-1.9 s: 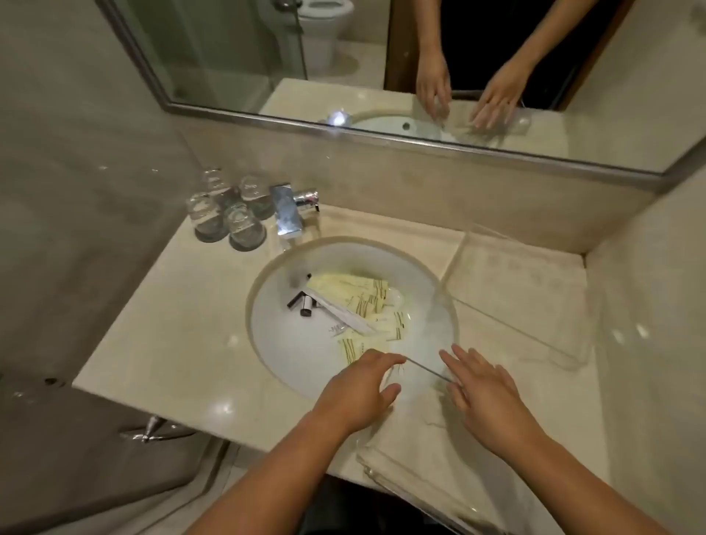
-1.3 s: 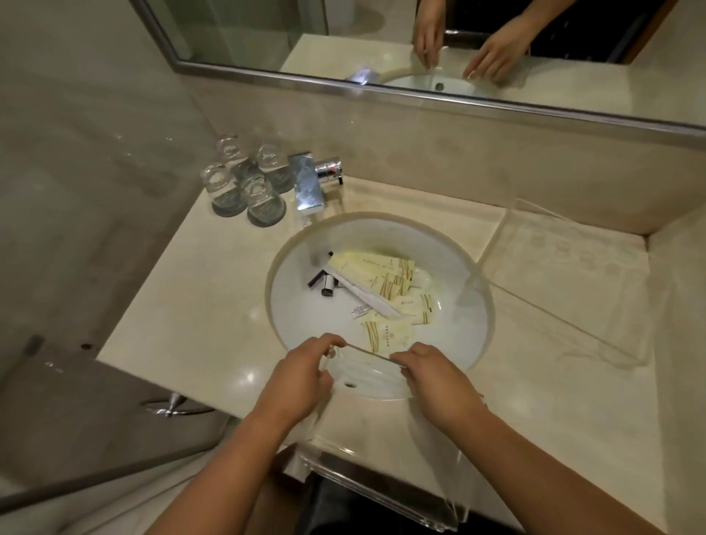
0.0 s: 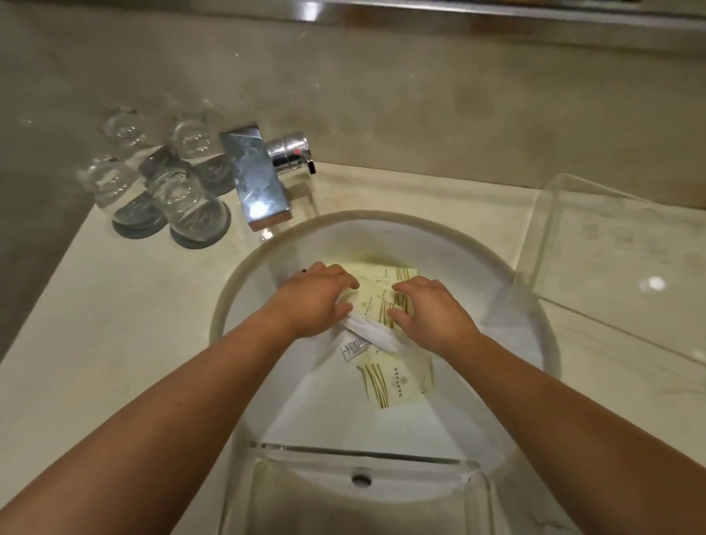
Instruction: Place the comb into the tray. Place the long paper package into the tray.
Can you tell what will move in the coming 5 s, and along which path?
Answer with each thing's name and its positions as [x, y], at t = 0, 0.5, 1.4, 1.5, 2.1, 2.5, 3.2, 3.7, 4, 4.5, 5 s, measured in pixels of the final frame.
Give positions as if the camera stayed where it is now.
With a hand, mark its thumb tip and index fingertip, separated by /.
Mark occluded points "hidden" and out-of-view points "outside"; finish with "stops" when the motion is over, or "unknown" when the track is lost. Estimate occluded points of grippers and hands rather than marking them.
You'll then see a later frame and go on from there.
long pale yellow comb packet: [370, 300] [366, 304] [347, 418] [341, 442] [346, 499] [338, 490] [335, 467] [344, 465] stops
left hand: [352, 300]/[358, 280] [355, 300]/[361, 277] [325, 415]/[328, 396] [326, 447]/[331, 424] outside/[334, 493] [288, 528]/[308, 475] [287, 514]/[300, 487] [330, 402]/[331, 387] [346, 322]/[350, 303] [358, 291]/[363, 273] [352, 282]/[362, 272]
right hand: [390, 309]/[394, 288] [387, 310]/[392, 297] [375, 448]/[389, 379] [364, 492]/[379, 405] outside/[367, 473] outside/[357, 507] [361, 534]/[350, 496] [394, 377]/[392, 356] [393, 321]/[393, 298] [396, 300]/[389, 279] [415, 278]/[399, 278]

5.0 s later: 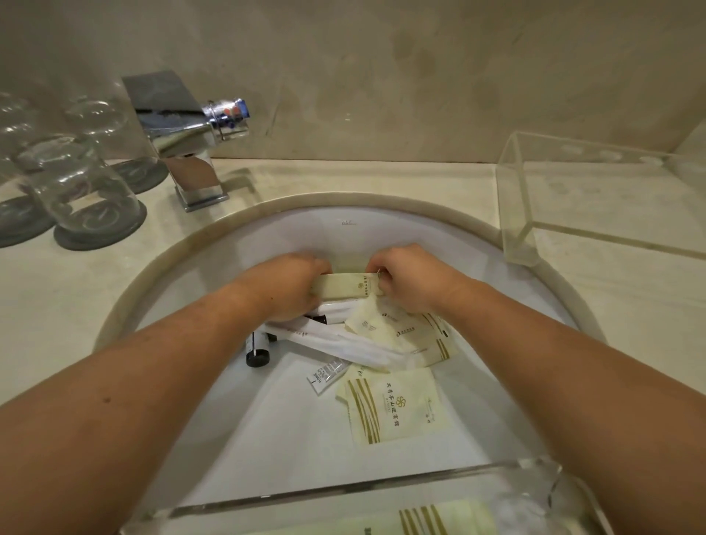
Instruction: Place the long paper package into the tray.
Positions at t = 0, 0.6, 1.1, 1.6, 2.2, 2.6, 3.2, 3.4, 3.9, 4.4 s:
long pale yellow paper packet: [347, 286] [345, 275] [333, 290] [326, 472] outside outside outside outside outside outside
left hand: [314, 294]/[325, 283] [318, 282]/[315, 278] [299, 316]/[319, 267] [258, 521]/[311, 446] outside outside outside outside outside [231, 394]/[253, 374]
right hand: [389, 276]/[369, 283] [383, 254]/[372, 255] [392, 271]/[364, 253] [430, 448]/[372, 417] outside/[356, 510] outside/[361, 528] outside outside outside [420, 374]/[397, 346]

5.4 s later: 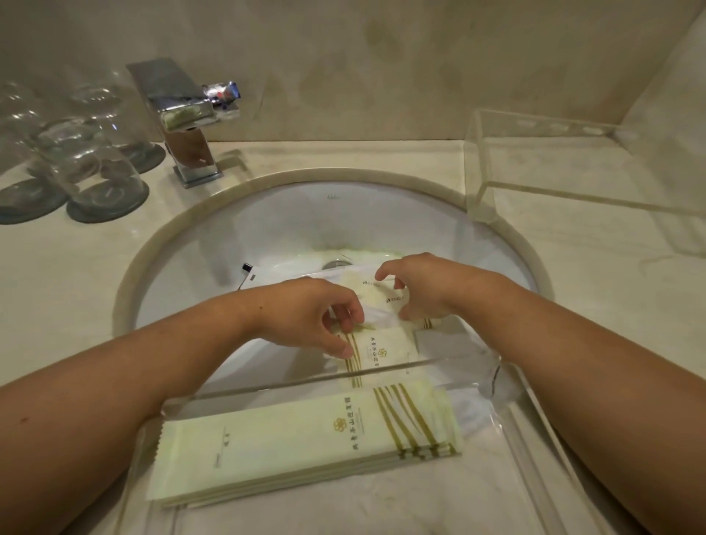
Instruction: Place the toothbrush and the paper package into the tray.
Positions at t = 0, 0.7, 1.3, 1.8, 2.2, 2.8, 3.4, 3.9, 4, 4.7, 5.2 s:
long white toothbrush packet: [375, 317] [334, 305] [295, 261] [301, 233] [313, 264] [365, 529] outside stops
long white toothbrush packet: [325, 276] [325, 276] [359, 276] [353, 235] [358, 218] [394, 334] [351, 417] [358, 513] [363, 516] [350, 513] [340, 498]
left hand: [355, 354]/[363, 324] [319, 309]/[329, 300] [287, 262]/[297, 250] [298, 248]/[300, 222] [295, 294]/[310, 258] outside outside outside outside outside outside
right hand: [402, 311]/[376, 273] [381, 293]/[374, 279] [380, 276]/[365, 266] [387, 234]/[387, 230] [444, 231]/[448, 219] [512, 339]/[495, 327] [488, 418]/[444, 388] outside/[406, 467] outside/[421, 471] outside/[386, 505] [423, 524]/[377, 501]

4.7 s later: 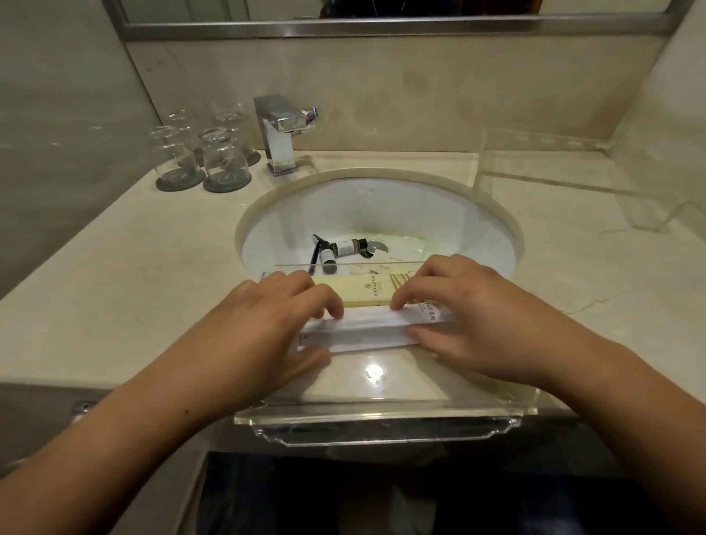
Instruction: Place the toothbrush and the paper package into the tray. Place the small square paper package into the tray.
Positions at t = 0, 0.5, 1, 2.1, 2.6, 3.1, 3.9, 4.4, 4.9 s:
small square yellow packet: [391, 281] [391, 281] [391, 281] [391, 281] [394, 288] [394, 270] [376, 229] [357, 248] [332, 269]
small square yellow packet: hidden hidden hidden [415, 266] [415, 272] [412, 251] [401, 200] [409, 229] [389, 281]
left hand: [334, 362]/[344, 323] [323, 333]/[336, 319] [330, 326]/[336, 303] [377, 270]/[377, 263] [370, 292]/[367, 283] [373, 263]/[369, 264] [359, 196]/[366, 182] [335, 220]/[343, 198] [310, 249]/[322, 231]
right hand: [405, 332]/[389, 308] [409, 325]/[385, 311] [408, 309]/[389, 291] [416, 274]/[410, 254] [419, 284]/[418, 259] [419, 254]/[428, 249] [388, 231]/[403, 198] [406, 208]/[405, 186] [385, 239]/[390, 225]

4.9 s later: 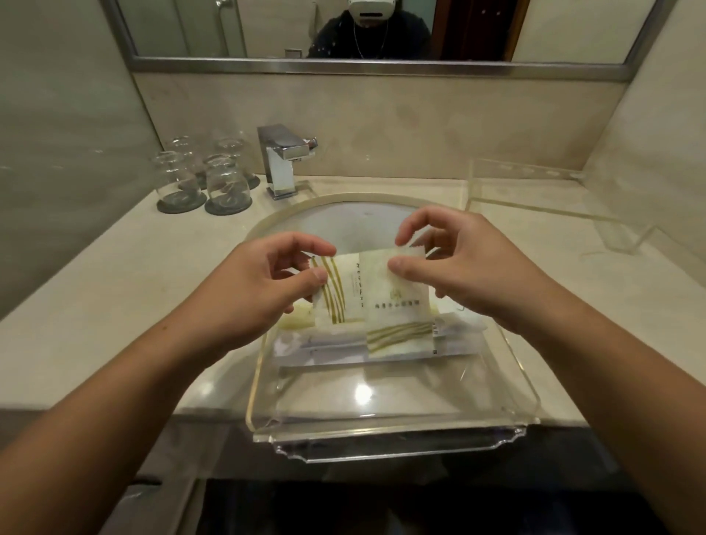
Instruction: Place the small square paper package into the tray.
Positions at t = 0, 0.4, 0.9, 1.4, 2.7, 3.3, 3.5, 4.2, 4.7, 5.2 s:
small square yellow packet: [347, 289] [327, 318] [318, 377] [281, 385] hidden hidden hidden hidden hidden hidden
small square yellow packet: [397, 300] [380, 311] [354, 348] [347, 373] [330, 383] [316, 398] stops
small square yellow packet: hidden hidden hidden hidden hidden hidden [383, 297] [383, 297] [390, 294] [373, 245]
small square yellow packet: hidden hidden hidden hidden hidden [393, 284] [393, 284] [393, 284] [399, 285] [410, 236]
left hand: [324, 271]/[335, 254] [312, 296]/[324, 285] [295, 343]/[304, 340] [274, 320]/[300, 321] [305, 394]/[328, 344] [322, 260]/[334, 255] [330, 256]/[340, 255] [368, 316]/[390, 294] [376, 301]/[396, 292] [370, 228]/[378, 210]
right hand: [394, 262]/[398, 249] [410, 281]/[387, 252] [388, 331]/[383, 328] [370, 361]/[401, 367] [337, 389]/[336, 339] [392, 245]/[392, 244] [406, 255]/[404, 253] [394, 301]/[387, 276] [394, 284]/[395, 276] [416, 230]/[411, 230]

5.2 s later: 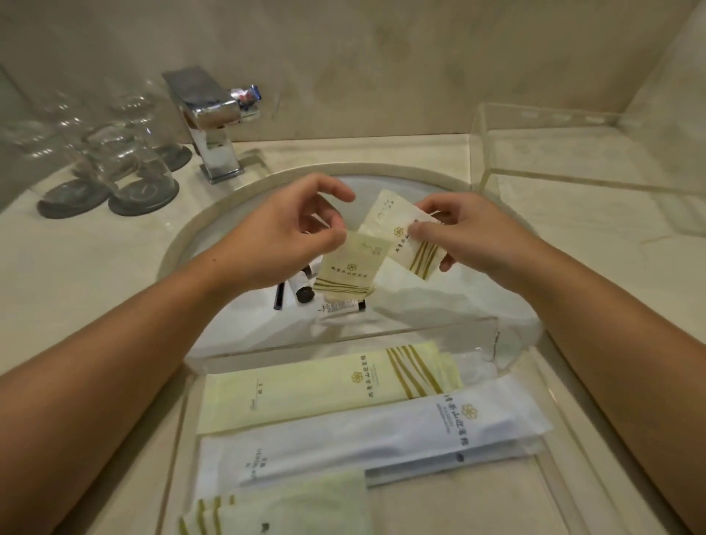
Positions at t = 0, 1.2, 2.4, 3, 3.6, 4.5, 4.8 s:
small square yellow packet: [351, 267] [357, 334] [416, 473] [393, 469] [394, 458] [430, 491] [430, 491]
small square yellow packet: [404, 234] [445, 379] [448, 486] hidden hidden hidden hidden
left hand: [345, 231]/[355, 202] [373, 306]/[372, 246] outside/[417, 477] outside/[386, 475] outside/[396, 482] [288, 276]/[299, 258] [283, 280]/[297, 261]
right hand: [413, 225]/[405, 224] [435, 370]/[408, 335] outside/[423, 442] outside/[387, 466] outside/[384, 471] [369, 268]/[361, 261] [353, 265]/[344, 255]

